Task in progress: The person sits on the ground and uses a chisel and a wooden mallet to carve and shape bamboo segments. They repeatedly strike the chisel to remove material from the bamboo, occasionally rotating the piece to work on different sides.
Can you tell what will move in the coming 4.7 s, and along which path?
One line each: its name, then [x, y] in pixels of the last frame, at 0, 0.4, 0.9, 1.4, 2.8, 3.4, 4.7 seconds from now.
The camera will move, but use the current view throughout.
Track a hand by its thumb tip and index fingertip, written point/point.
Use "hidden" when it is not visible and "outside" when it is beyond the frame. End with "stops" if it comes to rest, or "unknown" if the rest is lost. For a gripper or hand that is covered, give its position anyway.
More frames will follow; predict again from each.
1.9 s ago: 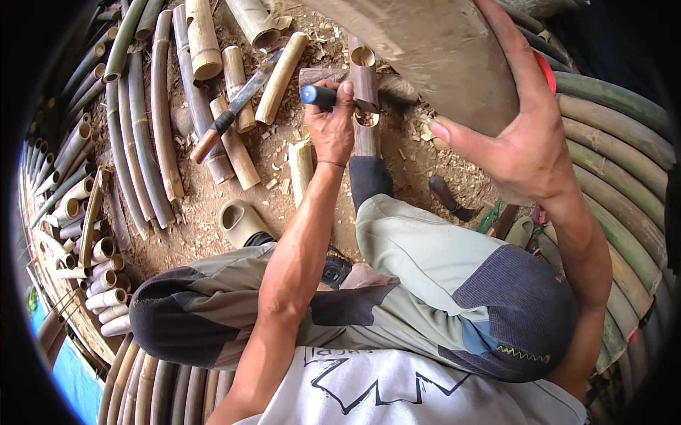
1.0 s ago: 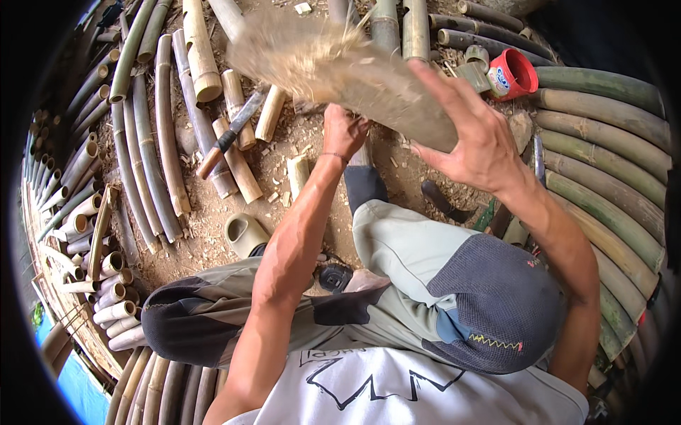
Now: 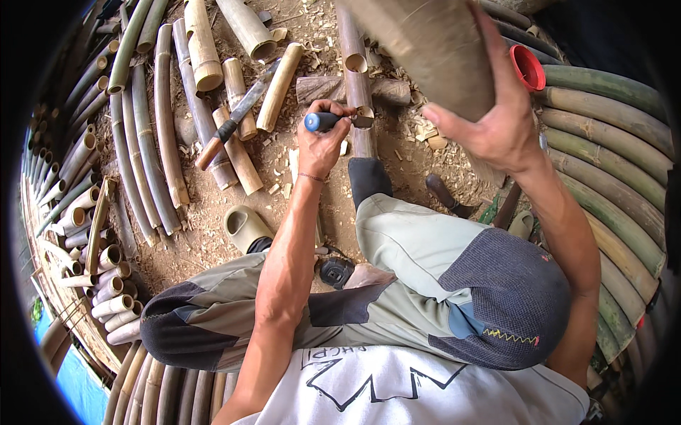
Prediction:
thick frayed bamboo mallet: [442, 58] [378, 84] [473, 94] [495, 125] [458, 109] [399, 101] [493, 99]
blue-handled chisel: [330, 120] [343, 102] [359, 82] [383, 76] [374, 101] hidden [336, 98]
left hand: [350, 120]/[339, 113] [384, 109]/[374, 96] [388, 78]/[380, 90] [388, 90]/[389, 60] [379, 114]/[383, 95] [325, 117]/[329, 100] [352, 105]/[340, 87]
right hand: [432, 109]/[467, 9] [440, 121]/[403, 60] [462, 157]/[501, 92] [482, 180]/[513, 135] [445, 168]/[499, 117] [415, 144]/[447, 81] [466, 127]/[521, 64]

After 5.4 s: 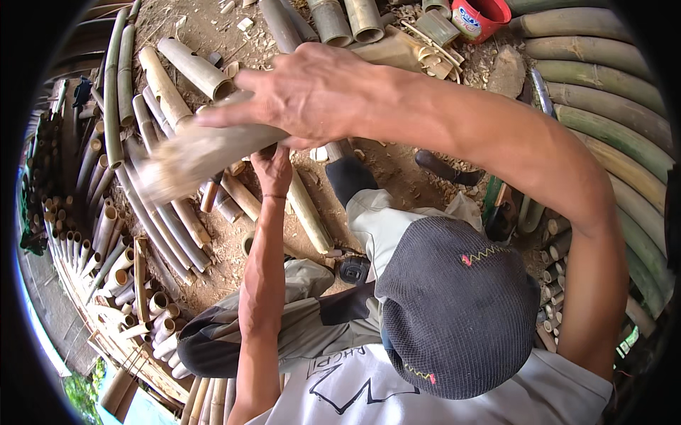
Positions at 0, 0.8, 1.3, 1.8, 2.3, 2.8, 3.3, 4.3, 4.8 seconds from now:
thick frayed bamboo mallet: [239, 136] [262, 89] [217, 157] [375, 86] [413, 171] [414, 169] [445, 136] [336, 103] [343, 98]
blue-handled chisel: [268, 151] [275, 130] [256, 131] [240, 132] [290, 173] [287, 197] stops
short pale bamboo tube: [310, 212] [310, 212] [310, 212] [310, 212] [310, 212] [299, 192] [285, 102] [297, 116] [301, 122]
left hand: [283, 137]/[278, 128] [305, 122]/[303, 109] [278, 142]/[267, 126] [267, 102]/[264, 103] [303, 147]/[286, 155] [303, 179]/[295, 163] [316, 112]/[298, 69] [333, 129]/[334, 88] [334, 130]/[330, 91]
right hand: [284, 126]/[216, 122] [323, 127]/[269, 48] [272, 147]/[201, 141] [394, 140]/[402, 57] [427, 199]/[445, 163] [427, 198]/[446, 165] [451, 193]/[483, 144] [384, 159]/[371, 83] [382, 170]/[389, 89]

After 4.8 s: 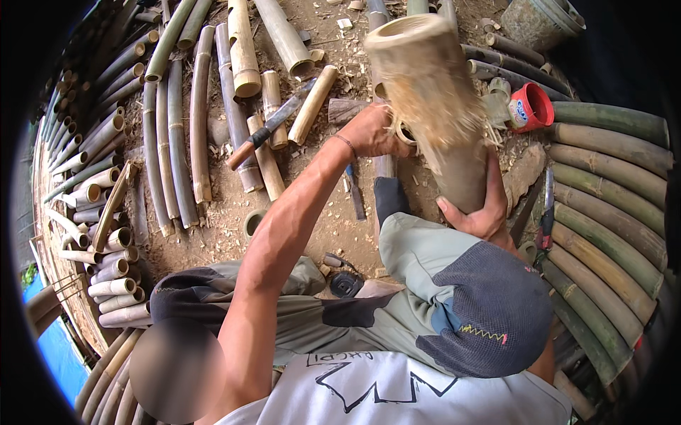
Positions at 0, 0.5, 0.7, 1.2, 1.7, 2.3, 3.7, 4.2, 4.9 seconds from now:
thick frayed bamboo mallet: [445, 133] [440, 133] [477, 147] [366, 190] [450, 149] [476, 54] [228, 194] [245, 211] [533, 54]
brown bamboo pole with two holes: [384, 164] [384, 164] [390, 123] [232, 125] [263, 228] [290, 215] [304, 203] stops
short pale bamboo tube: [402, 133] [404, 135] [371, 136] [144, 158] [196, 249] [232, 239] [231, 225] [248, 236] [230, 219]
left hand: [407, 153]/[419, 122] [404, 148]/[410, 120] [388, 132]/[371, 112] [134, 126]/[122, 112] [198, 234]/[186, 208] [269, 216]/[257, 206] [272, 213]/[260, 198] [270, 209]/[259, 194] [310, 139]/[296, 126]
right hand: [442, 200]/[486, 144] [442, 193]/[478, 137] [464, 202]/[503, 157] [410, 219]/[406, 183] [478, 209]/[486, 185] [490, 142]/[486, 27] [285, 230]/[231, 183] [300, 240]/[251, 188] [560, 93]/[530, 68]

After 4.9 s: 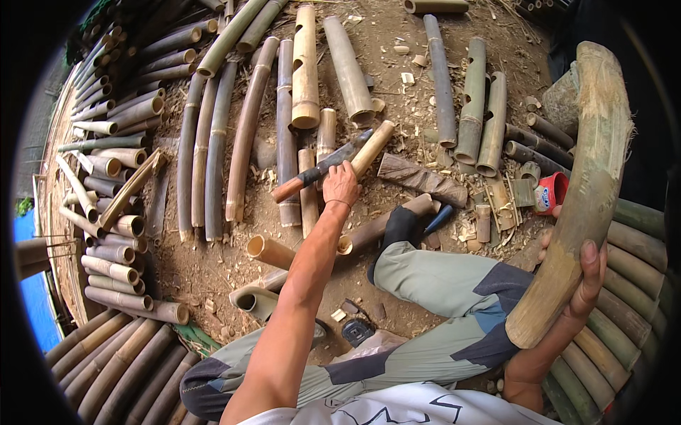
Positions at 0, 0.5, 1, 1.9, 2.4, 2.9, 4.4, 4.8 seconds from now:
thick frayed bamboo mallet: [585, 197] [573, 200] [554, 206] [337, 201] [356, 187] [361, 190] [425, 180] [478, 193]
short tan bamboo tube: [369, 152] [384, 209] [324, 214] [335, 210] [339, 207] [339, 209] [334, 210] [337, 221]
left hand: [357, 186]/[347, 169] [389, 230]/[385, 208] [342, 219]/[332, 201] [352, 220]/[336, 189] [357, 240]/[345, 215] [356, 241]/[343, 219] [353, 243]/[343, 221] [350, 252]/[341, 229]
right hand: [593, 239]/[577, 200] [583, 250]/[569, 203] [555, 250]/[556, 198] [396, 225]/[359, 164] [393, 235]/[381, 174] [423, 224]/[383, 173] [437, 221]/[450, 170] [471, 203]/[499, 186]

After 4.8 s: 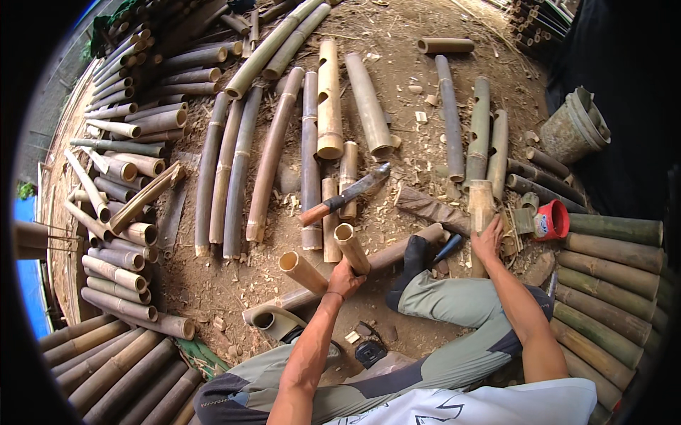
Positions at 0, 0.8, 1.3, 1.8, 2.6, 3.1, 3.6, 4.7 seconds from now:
thick frayed bamboo mallet: [481, 221] [484, 224] [466, 342] [466, 342] [485, 231] [477, 216] [401, 352] [404, 335]
long purple-grey bamboo pole: [310, 159] [305, 150] [270, 151] [302, 219] [323, 224] [316, 219] stops
left hand: [364, 277]/[355, 256] [305, 234]/[300, 230] [191, 299]/[182, 263] [256, 272]/[247, 233] [292, 267]/[287, 230] [283, 268]/[280, 238] [285, 267]/[283, 224] [279, 264]/[290, 217]
right hand: [474, 231]/[499, 214] [478, 227]/[501, 203] [368, 143]/[325, 90] [322, 235]/[298, 206] [471, 223]/[506, 211] [465, 228]/[487, 221] [413, 353]/[392, 343] [416, 359]/[424, 309]

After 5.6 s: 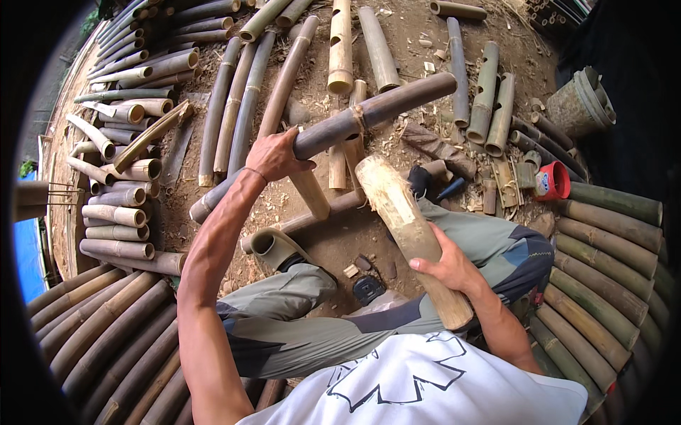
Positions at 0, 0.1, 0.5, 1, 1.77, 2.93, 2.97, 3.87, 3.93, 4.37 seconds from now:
thick frayed bamboo mallet: [417, 239] [417, 243] [427, 223] [379, 113] [350, 158] [384, 145] [385, 146] [388, 257] stops
long purple-grey bamboo pole: [325, 136] [324, 141] [323, 144] [320, 150] [322, 179] [324, 166] [324, 168] [333, 174] [330, 175] [326, 183]
left hand: [311, 173]/[297, 148] [310, 171]/[297, 145] [316, 171]/[302, 141] [320, 173]/[305, 153] [321, 202]/[309, 179] [324, 188]/[294, 171] [323, 187]/[293, 170] [311, 204]/[298, 184] [311, 203]/[298, 183] [315, 191]/[292, 171]
right hand: [410, 267]/[419, 226] [410, 269]/[419, 231] [430, 259]/[439, 205] [356, 127]/[376, 93] [340, 172]/[364, 113] [373, 163]/[397, 122] [376, 177]/[396, 130] [386, 115]/[391, 128] [383, 115]/[390, 129] [364, 131]/[381, 137]

